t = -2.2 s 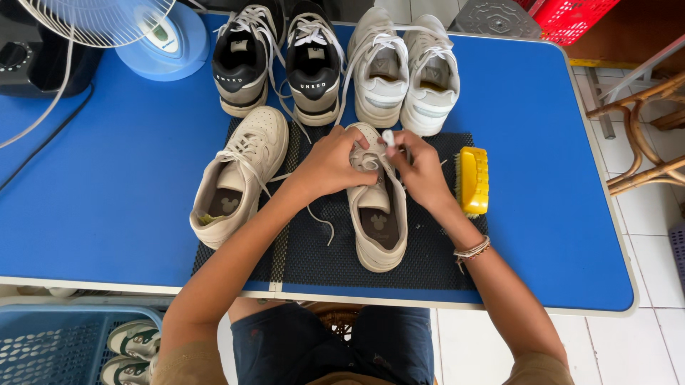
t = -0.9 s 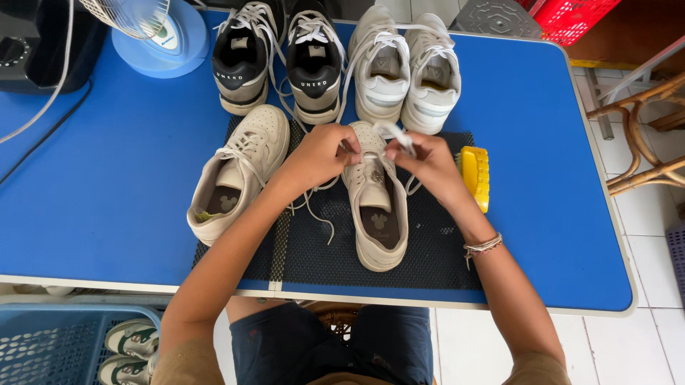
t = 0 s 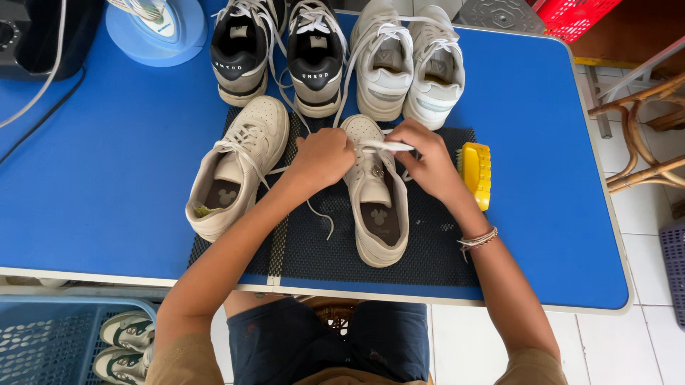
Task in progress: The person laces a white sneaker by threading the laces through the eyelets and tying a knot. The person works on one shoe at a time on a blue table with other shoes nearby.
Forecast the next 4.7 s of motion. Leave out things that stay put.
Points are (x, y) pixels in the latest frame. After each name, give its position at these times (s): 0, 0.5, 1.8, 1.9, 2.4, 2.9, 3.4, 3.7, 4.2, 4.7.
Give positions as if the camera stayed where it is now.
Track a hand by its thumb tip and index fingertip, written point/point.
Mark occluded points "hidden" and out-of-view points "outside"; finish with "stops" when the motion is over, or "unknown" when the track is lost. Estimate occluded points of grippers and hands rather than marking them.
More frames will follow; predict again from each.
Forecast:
white shoelace: (385, 145) (385, 135) (385, 137) (386, 138) (371, 148) (366, 149) (362, 152) (362, 151) (371, 149) (363, 138)
left hand: (345, 145)/(346, 157) (371, 150)/(370, 149) (356, 141)/(346, 153) (352, 138)/(345, 156) (359, 146)/(356, 152) (348, 143)/(344, 159) (345, 139)/(345, 159) (354, 139)/(349, 158) (371, 109)/(369, 133) (343, 98)/(367, 105)
right hand: (390, 143)/(382, 146) (386, 143)/(387, 148) (390, 146)/(388, 150) (389, 148)/(388, 150) (400, 152)/(399, 109) (387, 157)/(370, 154) (387, 158)/(374, 162) (387, 144)/(371, 151) (417, 160)/(417, 162) (420, 153)/(410, 145)

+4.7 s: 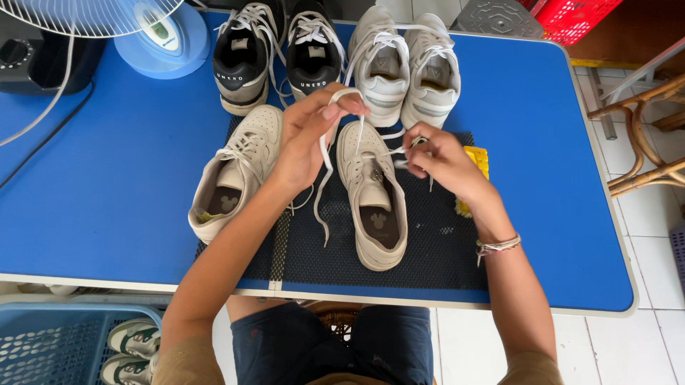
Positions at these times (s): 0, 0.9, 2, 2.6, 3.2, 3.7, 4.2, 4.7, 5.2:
cream sneaker: (374, 197) (374, 197) (374, 197) (374, 197) (374, 197) (374, 197) (374, 197) (374, 197) (388, 198)
white shoelace: (359, 144) (414, 161) (376, 126) (349, 88) (385, 135) (425, 126) (431, 148) (415, 150) (406, 157)
left hand: (337, 107)/(360, 113) (396, 163)/(405, 154) (366, 91)/(366, 86) (252, 48)/(259, 67) (414, 142)/(412, 140) (388, 95)/(391, 93) (410, 146)/(410, 151) (401, 146)/(401, 153) (391, 176)/(375, 153)
right hand: (416, 158)/(406, 151) (456, 164)/(443, 151) (381, 146)/(374, 150) (457, 128)/(448, 143) (423, 140)/(420, 99) (494, 131)/(483, 154) (494, 149)/(496, 174) (456, 122)/(449, 109) (411, 154)/(411, 157)

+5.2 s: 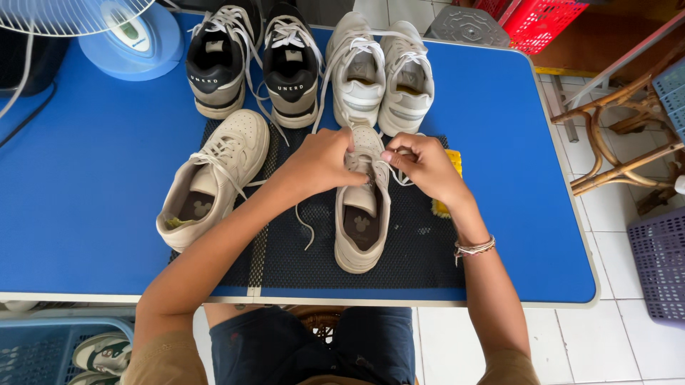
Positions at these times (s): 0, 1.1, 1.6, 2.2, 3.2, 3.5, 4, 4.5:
white shoelace: (381, 159) (356, 160) (355, 161) (354, 159) (360, 155) (357, 155) (347, 155) (347, 150)
left hand: (366, 178)/(351, 155) (343, 163)/(353, 147) (347, 160)/(355, 159) (354, 158)/(356, 157) (355, 143)/(342, 139) (354, 154)/(354, 126) (332, 146)/(326, 147) (334, 133)/(326, 145)
right hand: (385, 156)/(386, 159) (361, 164)/(360, 165) (361, 167)/(360, 168) (356, 167)/(354, 166) (363, 164)/(366, 171) (364, 163)/(366, 170) (359, 164)/(364, 171) (358, 162)/(365, 169)

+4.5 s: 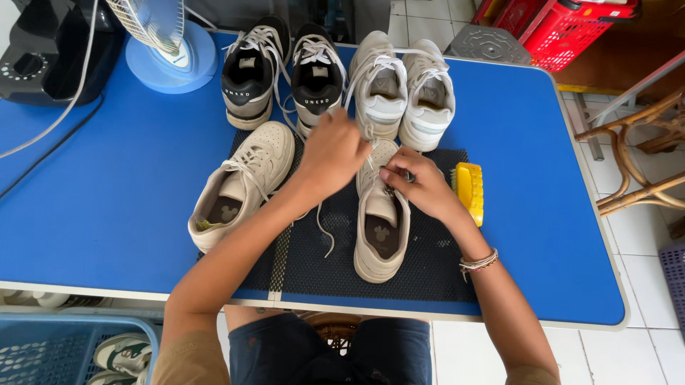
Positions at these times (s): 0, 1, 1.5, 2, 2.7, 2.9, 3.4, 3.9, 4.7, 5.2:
white shoelace: (371, 160) (374, 162) (378, 167) (381, 169) (382, 168) (380, 167) (374, 156) (377, 154) (371, 151) (410, 148)
left hand: (359, 144)/(351, 155) (384, 138)/(371, 151) (379, 169)/(371, 136) (377, 142)/(370, 146) (381, 134)/(379, 123) (367, 163)/(354, 165) (378, 132)/(373, 144) (374, 163)/(367, 148) (365, 119)/(365, 117) (410, 144)/(414, 142)
right hand: (382, 172)/(388, 179) (382, 173)/(388, 180) (382, 175)/(388, 179) (403, 150)/(390, 171) (402, 153)/(391, 172) (403, 151)/(390, 170) (404, 188)/(391, 151) (409, 182)/(394, 157) (392, 168)/(372, 146) (381, 168)/(385, 160)

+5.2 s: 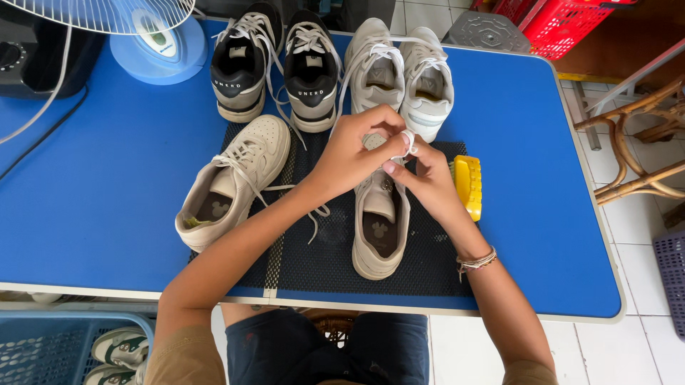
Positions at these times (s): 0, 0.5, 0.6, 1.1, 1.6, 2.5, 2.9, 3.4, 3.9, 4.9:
white shoelace: (407, 143) (406, 137) (406, 132) (412, 104) (401, 139) (358, 127) (367, 116) (390, 123) (377, 119) (420, 207)
left hand: (407, 139)/(411, 137) (406, 137)/(424, 136) (402, 133)/(412, 126) (356, 98)/(370, 93) (348, 88)/(352, 90) (359, 78)/(344, 83) (375, 102)/(366, 68) (340, 95)/(381, 77) (302, 76)/(324, 65) (417, 192)/(423, 201)
right hand: (377, 164)/(381, 155) (412, 155)/(417, 167) (430, 147)/(427, 163) (535, 118)/(523, 137) (510, 140)/(511, 150) (383, 163)/(373, 148) (391, 156)/(394, 105) (450, 155)/(443, 130) (447, 166)/(442, 160) (384, 164)/(387, 144)

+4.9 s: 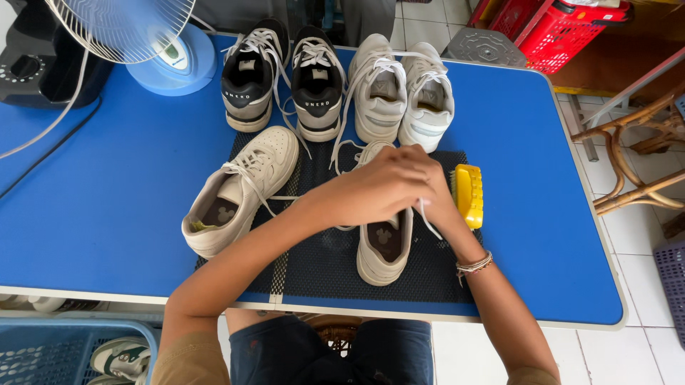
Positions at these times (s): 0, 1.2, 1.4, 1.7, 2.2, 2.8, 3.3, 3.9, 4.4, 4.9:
white shoelace: (424, 214) (395, 168) (400, 173) (397, 180) (398, 175) (398, 173) (400, 174) (403, 174) (404, 174) (411, 174)
left hand: (421, 199)/(427, 208) (388, 170)/(391, 174) (401, 183)/(398, 182) (389, 186)/(384, 192) (390, 181)/(385, 189) (392, 174)/(381, 186) (394, 179)/(385, 191) (398, 177)/(392, 183) (394, 180)/(390, 185) (392, 178)/(384, 180)
right hand: (389, 172)/(392, 153) (404, 187)/(395, 158) (405, 185)/(394, 156) (412, 185)/(399, 155) (414, 186)/(395, 157) (413, 187)/(395, 158) (414, 186)/(392, 161) (410, 178)/(404, 176) (412, 179)/(401, 171) (432, 173)/(424, 179)

